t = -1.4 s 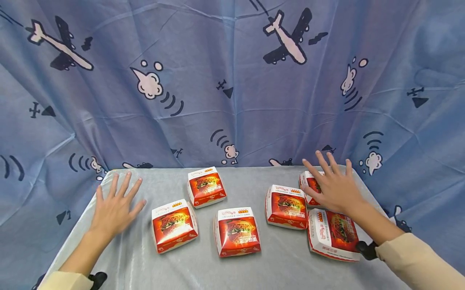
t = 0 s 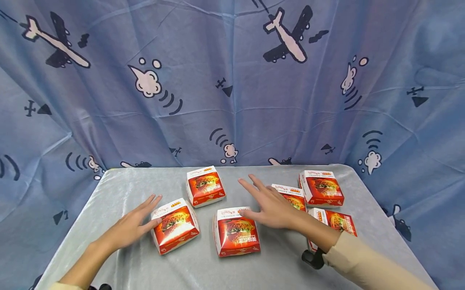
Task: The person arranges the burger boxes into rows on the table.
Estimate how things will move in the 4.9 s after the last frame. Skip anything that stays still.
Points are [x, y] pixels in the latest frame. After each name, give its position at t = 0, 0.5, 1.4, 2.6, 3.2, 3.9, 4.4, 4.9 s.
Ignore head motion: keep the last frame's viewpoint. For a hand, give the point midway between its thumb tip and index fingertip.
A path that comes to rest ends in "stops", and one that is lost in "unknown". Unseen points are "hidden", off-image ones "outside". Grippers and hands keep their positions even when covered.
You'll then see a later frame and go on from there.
red and white burger box: [175, 226] [176, 226] [185, 230] stops
left hand: [170, 206] [175, 211] [185, 214] [195, 213] [193, 215] [195, 215] [197, 217] [195, 214]
right hand: [246, 194] [230, 202] [212, 217] [210, 224] [205, 224] [209, 230] [210, 224] [206, 229]

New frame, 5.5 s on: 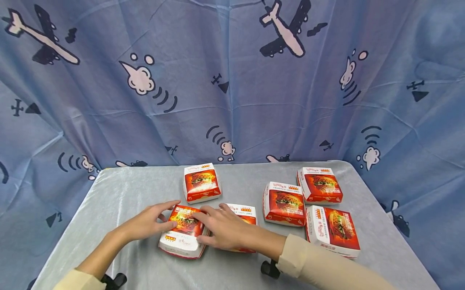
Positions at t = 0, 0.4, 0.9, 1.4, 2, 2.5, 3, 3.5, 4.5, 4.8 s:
left hand: [188, 212] [188, 214] [188, 216] [188, 216] [187, 202] [194, 184] [201, 188] stops

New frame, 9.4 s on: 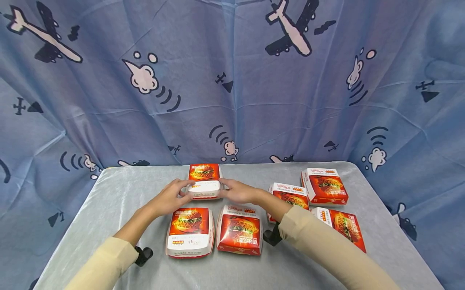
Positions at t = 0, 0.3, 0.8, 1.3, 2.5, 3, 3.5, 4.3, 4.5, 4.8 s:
left hand: [202, 188] [202, 185] [227, 200] [237, 217] [239, 222] [238, 222] [238, 218] stops
right hand: [225, 184] [230, 183] [247, 195] [255, 211] [259, 216] [257, 215] [255, 218] [258, 225] stops

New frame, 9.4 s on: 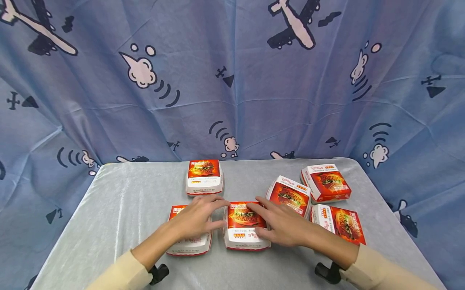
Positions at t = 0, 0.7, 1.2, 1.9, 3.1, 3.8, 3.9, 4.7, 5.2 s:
left hand: [236, 214] [201, 210] [190, 211] [194, 214] [204, 199] [236, 185] [239, 186] [264, 192] [275, 197]
right hand: [258, 216] [236, 217] [220, 227] [217, 234] [241, 205] [294, 184] [296, 184] [298, 191] [297, 193]

